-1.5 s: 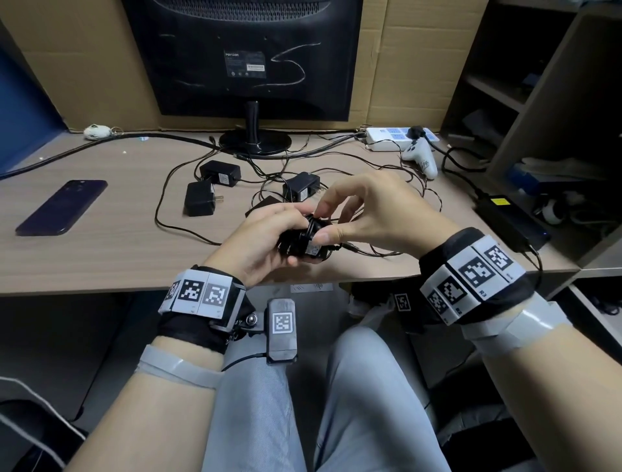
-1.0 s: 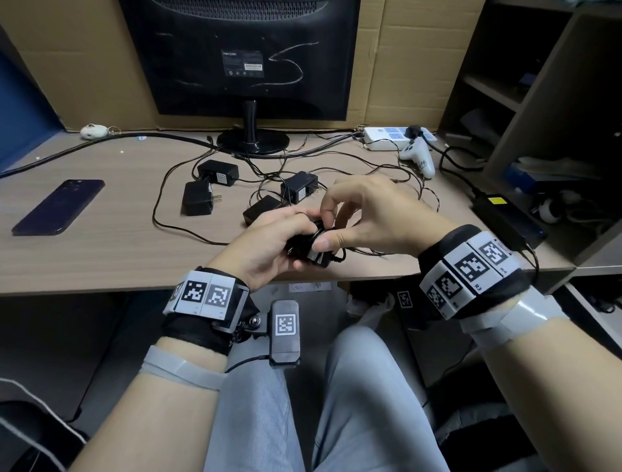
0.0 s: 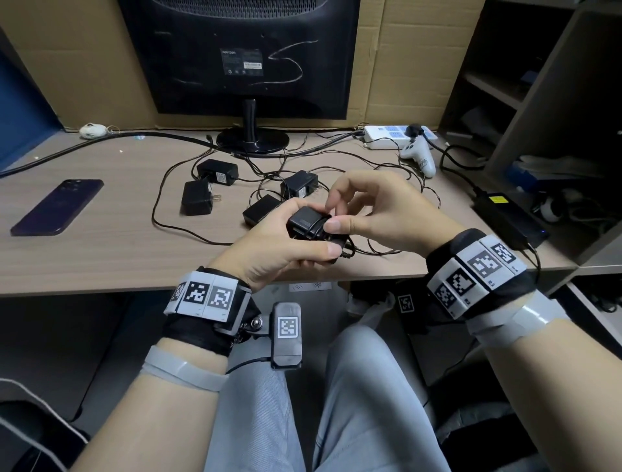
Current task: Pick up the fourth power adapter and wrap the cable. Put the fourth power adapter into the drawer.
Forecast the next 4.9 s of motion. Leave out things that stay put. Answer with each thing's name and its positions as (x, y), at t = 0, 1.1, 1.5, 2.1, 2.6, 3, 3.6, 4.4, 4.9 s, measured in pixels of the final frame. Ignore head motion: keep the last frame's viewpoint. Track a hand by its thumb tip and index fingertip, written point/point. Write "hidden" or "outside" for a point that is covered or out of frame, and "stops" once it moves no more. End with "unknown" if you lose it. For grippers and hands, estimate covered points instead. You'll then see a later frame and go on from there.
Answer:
black power adapter with cable: (315, 229) (323, 230) (321, 225) (325, 219) (383, 224) (465, 257) outside outside outside
left hand: (337, 254)/(328, 213) (341, 254)/(335, 220) (345, 246)/(335, 212) (352, 235)/(334, 208) (416, 248)/(394, 215) (478, 237)/(464, 223) (607, 293)/(596, 301) (617, 319)/(558, 321) (615, 321)/(564, 325)
right hand: (325, 224)/(333, 212) (342, 227)/(345, 233) (332, 227)/(342, 230) (335, 216)/(341, 214) (390, 221)/(396, 225) (477, 242)/(466, 231) outside outside outside/(621, 338)

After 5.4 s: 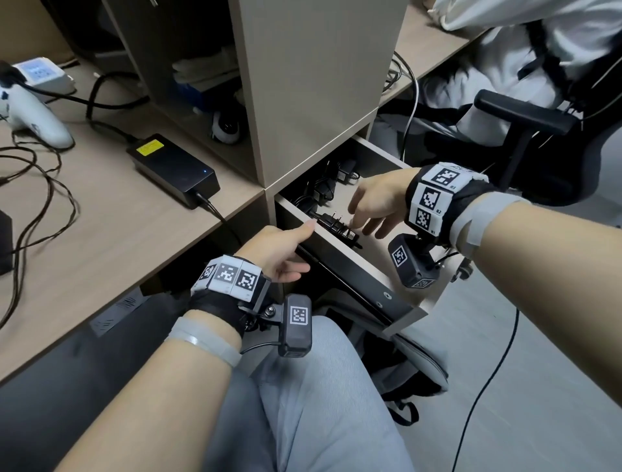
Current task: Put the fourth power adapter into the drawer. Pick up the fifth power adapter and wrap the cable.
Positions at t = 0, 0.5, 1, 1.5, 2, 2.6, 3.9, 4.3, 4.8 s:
left hand: (315, 220)/(299, 241) (176, 244)/(190, 251) outside outside outside outside outside outside outside
right hand: (353, 228)/(355, 221) (188, 249)/(206, 248) outside outside outside outside unknown

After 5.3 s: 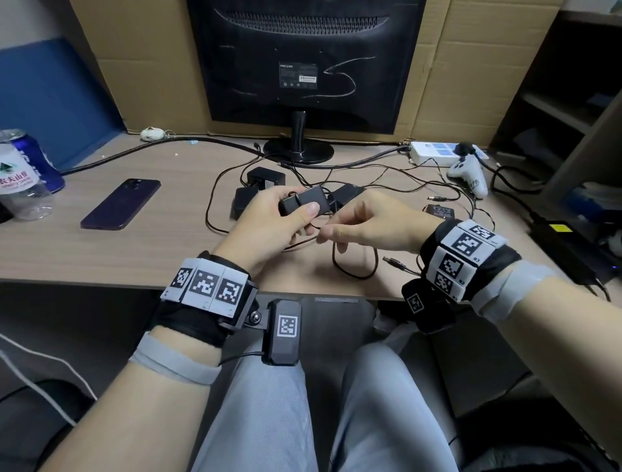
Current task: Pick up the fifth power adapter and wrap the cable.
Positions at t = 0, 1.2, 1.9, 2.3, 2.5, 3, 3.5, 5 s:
black power adapter with cable: (304, 203) (312, 204) (329, 235) (335, 223) (321, 204) (309, 213) (329, 224) (330, 228)
left hand: (312, 205)/(311, 198) (319, 204)/(320, 200) (356, 243)/(344, 224) (343, 232)/(341, 198) (331, 209)/(332, 190) (323, 220)/(309, 201) (343, 234)/(346, 201) (349, 242)/(338, 216)
right hand: (325, 230)/(324, 239) (335, 221)/(341, 241) (330, 212)/(340, 203) (345, 199)/(345, 215) (341, 218)/(351, 239) (335, 214)/(343, 224) (347, 200)/(340, 204) (339, 216)/(358, 213)

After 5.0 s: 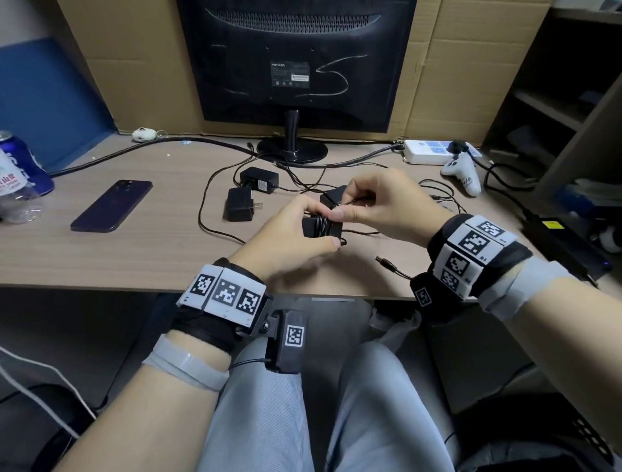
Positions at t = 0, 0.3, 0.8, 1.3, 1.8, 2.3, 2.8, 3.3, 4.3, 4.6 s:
black power adapter with cable: (322, 228) (313, 208) (300, 201) (317, 224) (327, 222) (313, 204) (324, 212) (320, 210) (330, 223) (342, 231)
left hand: (341, 241)/(330, 215) (323, 216)/(329, 182) (316, 198)/(302, 188) (341, 238)/(328, 212) (343, 230)/(350, 198) (328, 205)/(318, 193) (342, 214)/(329, 200) (330, 209)/(320, 200) (359, 241)/(348, 215) (356, 241)/(355, 205)
right hand: (330, 215)/(350, 212) (351, 190)/(341, 194) (331, 230)/(335, 237) (332, 217)/(350, 211) (348, 207)/(344, 220) (382, 205)/(376, 206) (388, 150)/(395, 135) (367, 208)/(364, 182) (350, 224)/(362, 209) (351, 203)/(354, 201)

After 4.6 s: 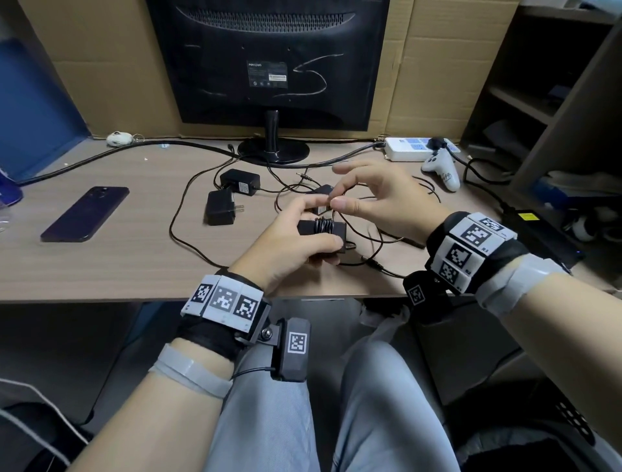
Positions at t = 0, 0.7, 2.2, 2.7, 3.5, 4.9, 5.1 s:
black power adapter with cable: (323, 232) (287, 206) (292, 205) (291, 224) (301, 229) (317, 224) (322, 223)
left hand: (337, 241)/(335, 205) (302, 196)/(297, 190) (309, 194)/(292, 190) (303, 217)/(286, 205) (314, 228)/(301, 212) (338, 232)/(330, 201) (344, 234)/(342, 200)
right hand: (330, 203)/(333, 200) (326, 233)/(327, 238) (326, 230)/(329, 234) (341, 187)/(343, 201) (331, 181)/(334, 194) (339, 184)/(345, 199) (336, 205)/(346, 215)

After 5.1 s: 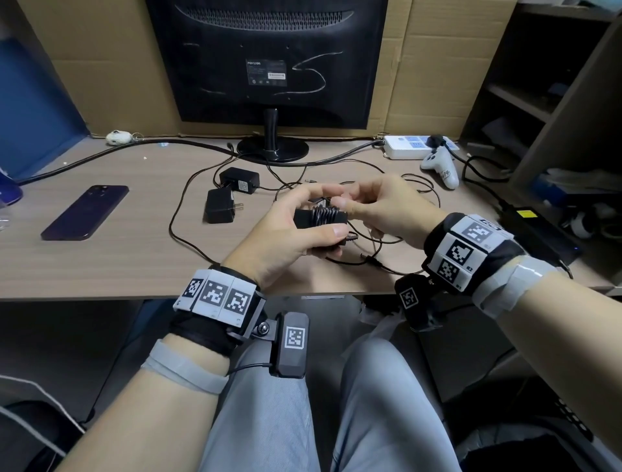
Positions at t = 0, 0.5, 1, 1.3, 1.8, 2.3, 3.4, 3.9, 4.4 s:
black power adapter with cable: (321, 220) (299, 219) (301, 217) (302, 212) (298, 210) (298, 216) (306, 221) (306, 215) (304, 211)
left hand: (343, 231)/(340, 197) (314, 201)/(306, 201) (309, 226)/(313, 203) (318, 224)/(311, 197) (313, 222)/(306, 196) (310, 215)/(305, 201) (331, 234)/(319, 197) (316, 228)/(306, 187) (320, 224)/(316, 197)
right hand: (335, 202)/(345, 212) (333, 252)/(324, 245) (326, 215)/(334, 211) (324, 208)/(333, 201) (320, 213)/(328, 212) (322, 215)/(320, 220) (326, 220)/(324, 223) (320, 221)/(330, 213) (322, 213)/(324, 208)

